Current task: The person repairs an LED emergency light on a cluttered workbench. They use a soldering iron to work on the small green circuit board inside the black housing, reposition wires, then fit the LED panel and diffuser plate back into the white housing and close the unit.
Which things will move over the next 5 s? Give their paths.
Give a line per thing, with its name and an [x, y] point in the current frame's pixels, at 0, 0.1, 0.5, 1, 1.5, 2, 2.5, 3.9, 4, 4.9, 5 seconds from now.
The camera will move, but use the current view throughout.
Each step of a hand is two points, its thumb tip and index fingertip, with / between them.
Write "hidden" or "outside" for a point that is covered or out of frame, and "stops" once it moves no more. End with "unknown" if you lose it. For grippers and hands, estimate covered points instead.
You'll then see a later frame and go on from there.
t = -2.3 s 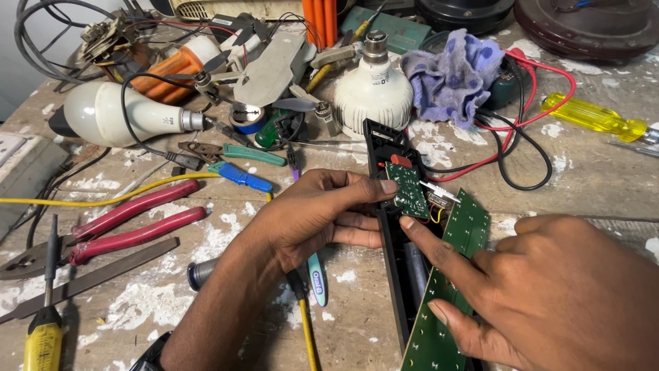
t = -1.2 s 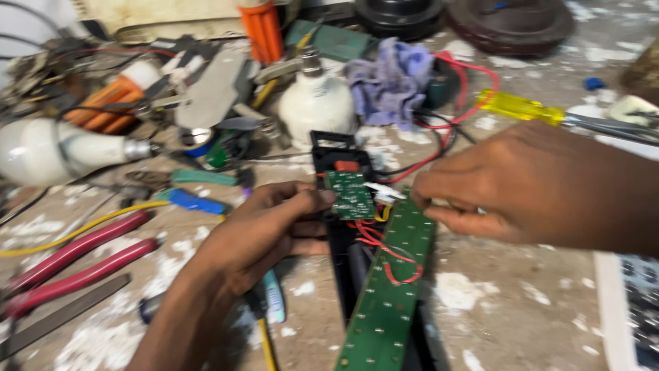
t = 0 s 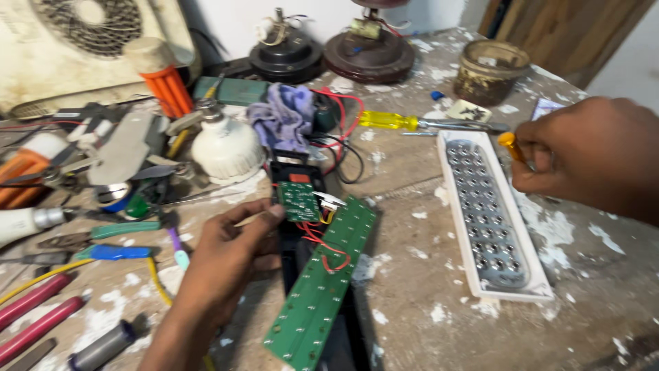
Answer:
long green LED board: [321, 282] [321, 282] [332, 290] [339, 287] [336, 288] [335, 290] [334, 291] [321, 283] stops
small orange screwdriver: [514, 150] [458, 153] [334, 269] [337, 279] [333, 277] [334, 278] [335, 278] [318, 188] stops
black plastic lamp housing: [299, 260] [303, 260] [311, 261] [312, 263] [311, 264] [310, 266] [310, 267] [305, 264] stops
left hand: [273, 218]/[277, 211] [281, 215]/[285, 208] [285, 216]/[278, 183] [287, 212]/[287, 183] [286, 211]/[289, 187] [286, 213]/[291, 191] [285, 213]/[292, 192] [276, 223]/[272, 198] [280, 226]/[272, 207] [278, 223]/[294, 216] [274, 223]/[294, 217]
right hand: [531, 183]/[548, 169] [471, 198]/[468, 171] [347, 277]/[329, 259] [344, 286]/[336, 268] [341, 285]/[330, 266] [346, 286]/[334, 267] [343, 285]/[332, 267] [299, 230]/[291, 202] [301, 228]/[290, 198] [297, 237]/[281, 198] [301, 237]/[288, 197]

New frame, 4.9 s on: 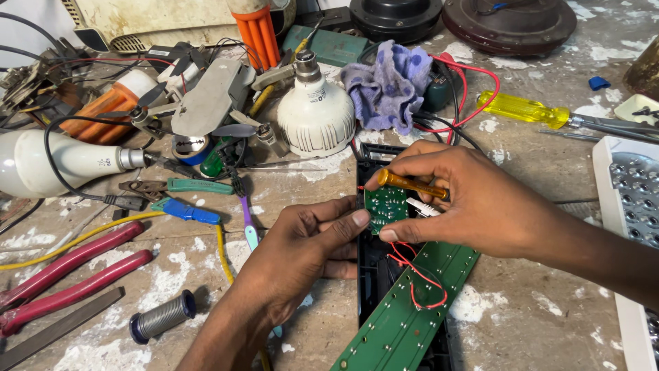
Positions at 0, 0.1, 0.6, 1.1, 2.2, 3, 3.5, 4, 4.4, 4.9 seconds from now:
small green circuit board: [386, 208] [386, 207] [384, 208] [385, 208] [385, 208] [393, 197] [395, 194] [398, 192] [399, 187] [400, 194]
small orange screwdriver: [416, 185] [415, 185] [414, 184] [412, 187] [411, 188] [415, 182] [418, 180] [425, 185] [432, 190] [413, 199]
left hand: [362, 218]/[378, 210] [358, 217]/[378, 211] [357, 216]/[377, 216] [368, 229]/[380, 211] [367, 239]/[374, 208] [360, 240]/[361, 197] [354, 230]/[357, 191] [366, 245]/[358, 193] [374, 247]/[366, 193] [369, 247]/[360, 183]
right hand: [385, 242]/[370, 187] [389, 242]/[377, 187] [392, 244]/[379, 190] [390, 243]/[378, 185] [386, 240]/[368, 185] [400, 232]/[371, 176] [407, 221]/[377, 176] [411, 230]/[391, 168] [408, 229]/[389, 151] [412, 229]/[362, 179]

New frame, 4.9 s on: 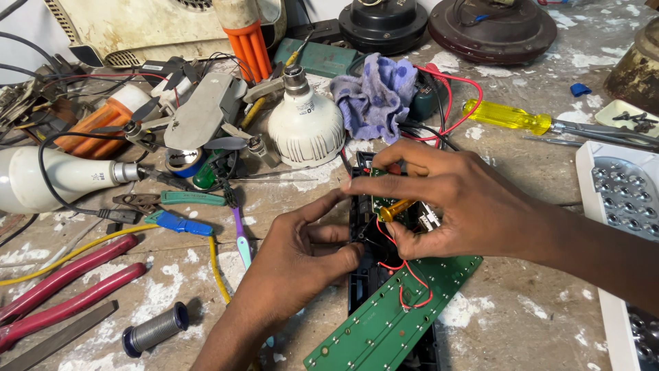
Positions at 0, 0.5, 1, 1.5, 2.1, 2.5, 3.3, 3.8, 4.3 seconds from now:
small green circuit board: [387, 203] [384, 202] [385, 198] [384, 200] [384, 201] [389, 206] [381, 207] [378, 207] [375, 212]
left hand: [359, 255]/[350, 192] [363, 257]/[347, 212] [362, 239]/[360, 231] [353, 230]/[360, 234] [357, 230]/[362, 223] [350, 228]/[356, 223] [355, 262]/[363, 240] [348, 262]/[352, 242] [339, 252]/[344, 237]
right hand: [400, 236]/[350, 189] [382, 238]/[357, 190] [378, 234]/[357, 190] [378, 237]/[356, 192] [381, 238]/[355, 192] [384, 237]/[362, 194] [378, 242]/[358, 187] stops

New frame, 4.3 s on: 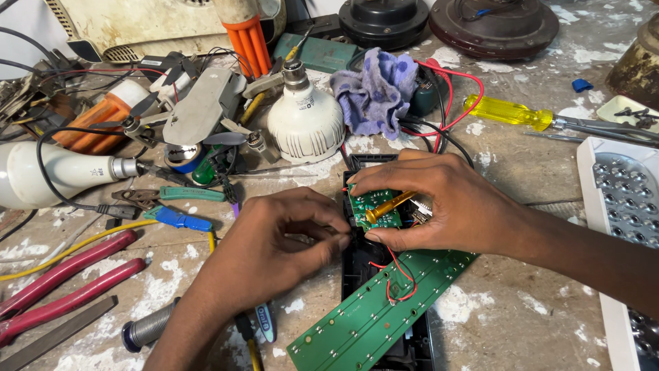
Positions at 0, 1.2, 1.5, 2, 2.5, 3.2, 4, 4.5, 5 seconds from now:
small green circuit board: [375, 208] [368, 211] [369, 218] stops
small orange screwdriver: [392, 205] [388, 210] [387, 214] [385, 219] [383, 220] [385, 218] [405, 183] [416, 200] [415, 191]
left hand: [338, 248]/[344, 233] [335, 229]/[344, 189] [337, 241]/[350, 203] [335, 245]/[347, 221] [329, 238]/[336, 220] [336, 233]/[339, 229] [344, 232]/[349, 213] [338, 232]/[343, 215] [369, 245]/[361, 201]
right hand: [380, 240]/[358, 189] [380, 246]/[355, 190] [382, 251]/[358, 202] [383, 251]/[356, 210] [383, 249]/[358, 211] [381, 257]/[358, 217] [379, 217]/[369, 179] [389, 226]/[371, 201] [380, 212]/[377, 192]

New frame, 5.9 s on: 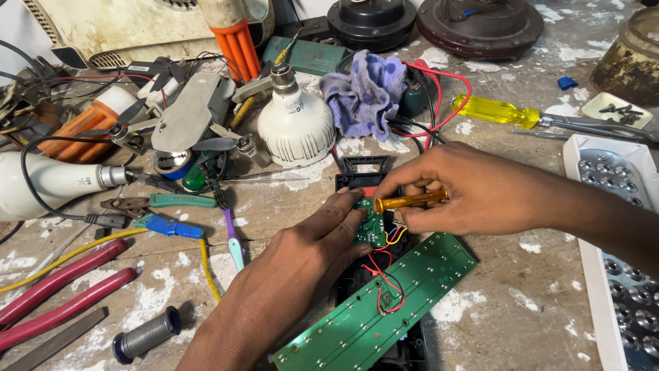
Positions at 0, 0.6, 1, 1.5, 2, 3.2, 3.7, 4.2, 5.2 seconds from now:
small orange screwdriver: [413, 200] [419, 206] [418, 210] [403, 206] [409, 209] [402, 210] [399, 209] [395, 207] [392, 212]
small white wired switch: [399, 217] [409, 218] [415, 218] [411, 215] [410, 217] hidden hidden hidden [413, 225]
left hand: [364, 259]/[358, 216] [361, 259]/[355, 215] [359, 262]/[355, 216] [361, 260]/[353, 213] [365, 261]/[356, 212] [365, 255]/[362, 204] [364, 256]/[360, 203] [364, 256]/[357, 198] [364, 257]/[362, 197]
right hand: [411, 225]/[377, 200] [397, 234]/[378, 205] [407, 239]/[400, 215] [389, 238]/[390, 212] [391, 238]/[390, 213] [391, 238]/[387, 220] [391, 238]/[390, 216] [390, 241]/[386, 226] [384, 239]/[398, 216]

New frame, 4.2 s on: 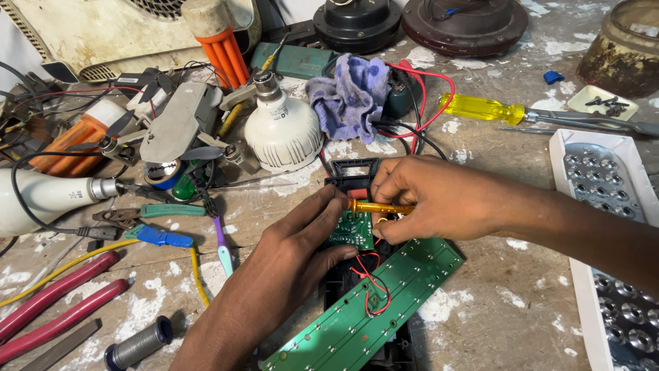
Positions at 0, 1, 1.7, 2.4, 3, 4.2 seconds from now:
small orange screwdriver: [383, 208] [380, 214] [422, 209] stops
left hand: [352, 259]/[344, 201] [352, 260]/[348, 201] [351, 264]/[358, 237] [350, 261]/[352, 238] [344, 263]/[352, 245] [382, 239]/[381, 211]
right hand: [379, 243]/[375, 228] [374, 241]/[386, 217] [411, 259]/[390, 210] [413, 254]/[393, 214] [409, 254]/[392, 215] [406, 242]/[394, 206]

